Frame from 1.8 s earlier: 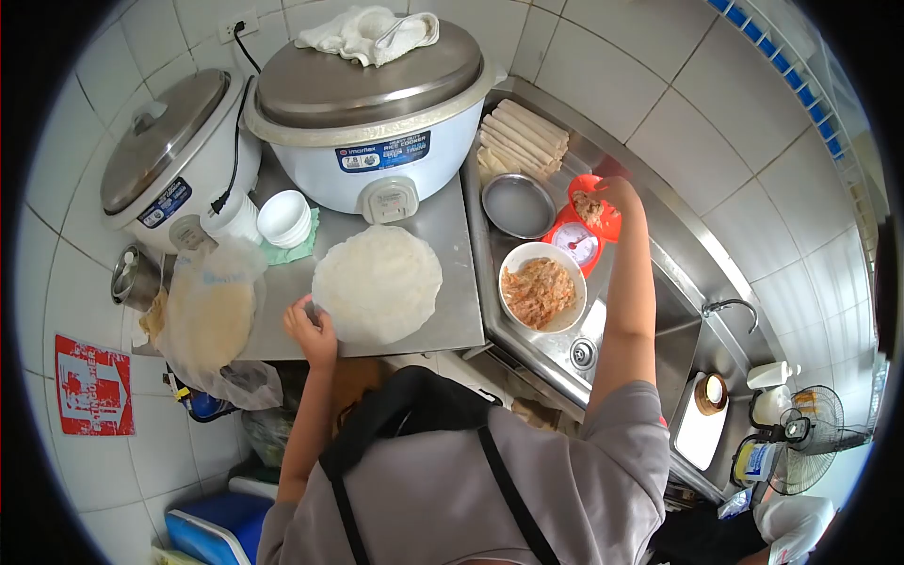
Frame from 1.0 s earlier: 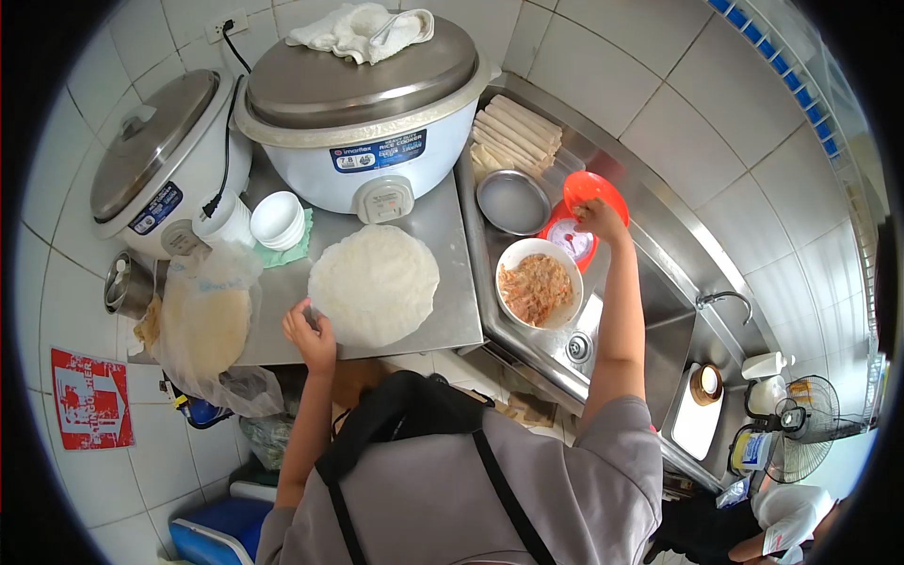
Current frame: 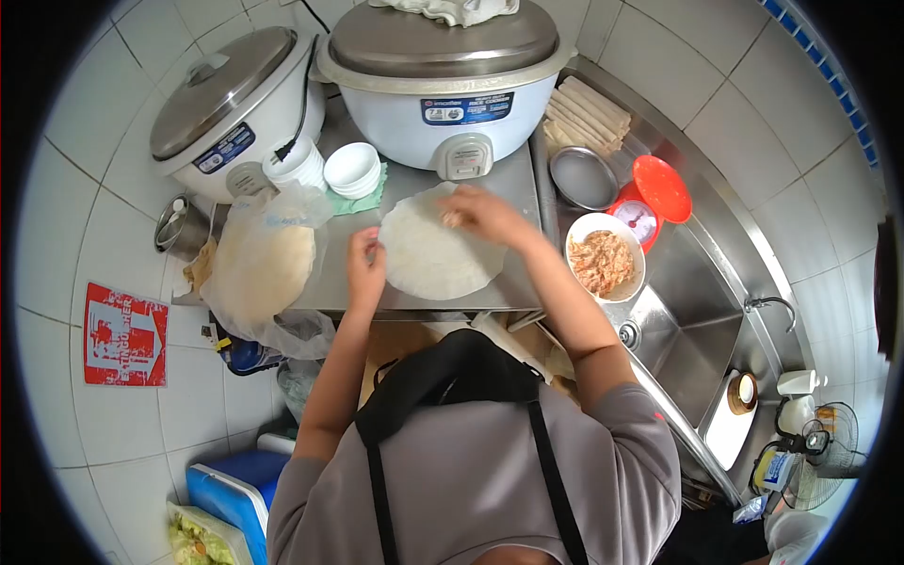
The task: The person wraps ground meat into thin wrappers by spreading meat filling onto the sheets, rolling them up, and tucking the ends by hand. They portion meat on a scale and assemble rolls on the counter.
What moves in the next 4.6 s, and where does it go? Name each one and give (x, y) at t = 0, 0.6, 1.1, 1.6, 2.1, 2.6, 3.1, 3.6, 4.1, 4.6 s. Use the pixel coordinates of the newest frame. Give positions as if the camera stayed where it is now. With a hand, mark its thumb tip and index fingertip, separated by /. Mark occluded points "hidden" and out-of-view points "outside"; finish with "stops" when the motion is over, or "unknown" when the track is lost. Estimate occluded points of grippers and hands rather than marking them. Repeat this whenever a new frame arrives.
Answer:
portion of ground meat filling: (453, 216) (439, 229) (440, 233) (423, 238) (416, 239) (412, 242) (438, 234) (460, 233) (469, 230) (471, 232)
left hand: (380, 247)/(375, 230) (440, 244)/(439, 231) (436, 257)/(438, 223) (423, 251)/(420, 233) (406, 252)/(406, 231) (408, 250)/(406, 232) (435, 240)/(432, 232) (456, 242)/(455, 233) (471, 235)/(470, 226) (482, 241)/(481, 211)
right hand: (462, 225)/(438, 205) (451, 240)/(448, 230) (447, 251)/(443, 233) (434, 243)/(433, 235) (412, 252)/(411, 239) (417, 253)/(418, 242) (449, 247)/(448, 232) (461, 252)/(463, 230) (476, 242)/(479, 230) (487, 241)/(490, 227)

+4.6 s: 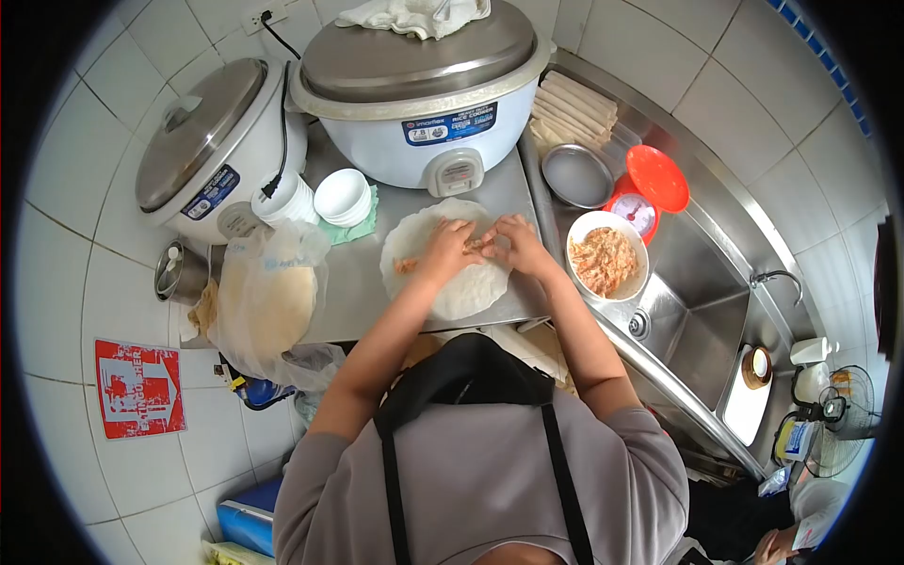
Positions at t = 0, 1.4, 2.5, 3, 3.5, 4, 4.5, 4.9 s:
portion of ground meat filling: (470, 250) (432, 260) (445, 256) (447, 255) (440, 257) (440, 257) (440, 257) (448, 251)
left hand: (482, 256)/(477, 226) (428, 274)/(421, 257) (443, 274)/(442, 245) (422, 279)/(421, 250) (458, 313)/(455, 301) (458, 300)/(453, 298) (456, 297)/(451, 295) (447, 264)/(443, 264)
right hand: (487, 256)/(489, 242) (442, 261)/(439, 250) (461, 264)/(455, 247) (483, 257)/(478, 235) (498, 232)/(496, 232) (490, 230)/(490, 233) (486, 233)/(480, 225) (487, 245)/(484, 237)

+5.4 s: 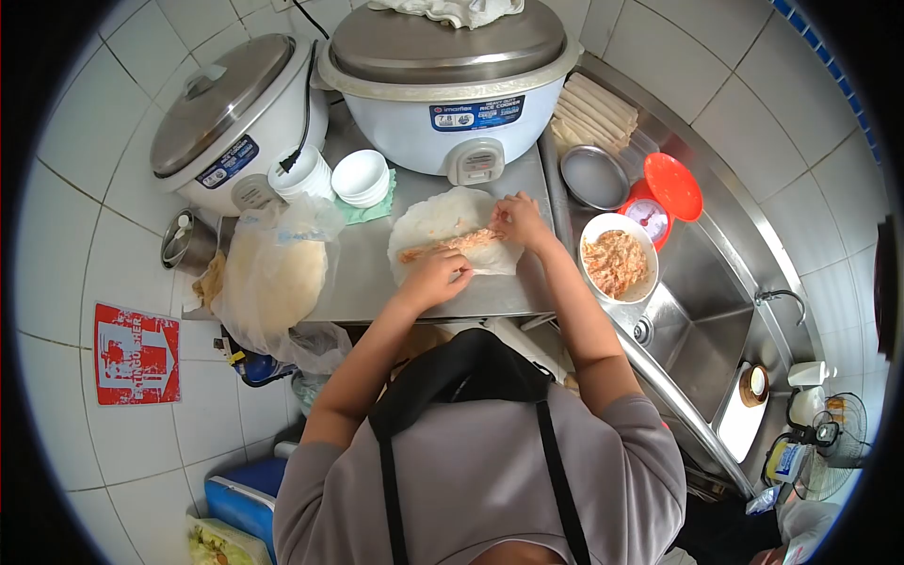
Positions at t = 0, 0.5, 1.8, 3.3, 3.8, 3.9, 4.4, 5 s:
left hand: (470, 275)/(465, 272) (461, 249)/(454, 237) (428, 186)/(424, 207) (445, 213)/(454, 211) (456, 271)/(452, 252) (444, 275)/(440, 255) (420, 283)/(416, 263) (410, 265)/(407, 255)
right hand: (492, 227)/(496, 222) (499, 244)/(497, 239) (423, 256)/(422, 233) (471, 259)/(467, 243) (479, 267)/(477, 254) (483, 268)/(479, 253) (477, 257)/(480, 236) (478, 250)/(481, 244)

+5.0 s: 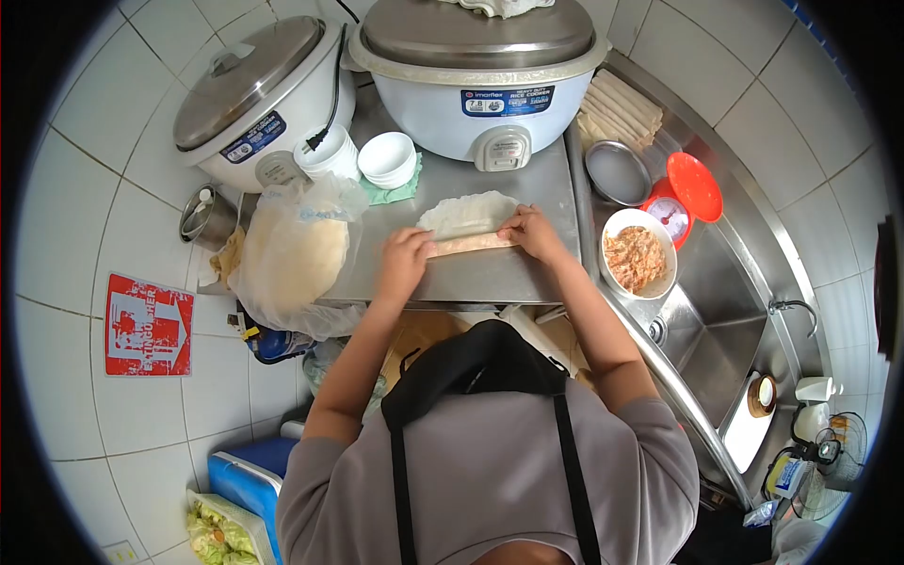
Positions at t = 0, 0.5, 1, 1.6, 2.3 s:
round thin spring roll wrapper: (469, 233) (472, 227) (476, 221) (499, 230) (473, 234)
left hand: (434, 246)/(431, 237) (472, 248)/(472, 235) (454, 239)/(455, 225) (453, 251)/(450, 235) (449, 253)/(437, 226)
right hand: (502, 236)/(504, 230) (489, 235)/(485, 229) (487, 223)/(485, 219) (612, 186)/(620, 201) (471, 225)/(496, 207)

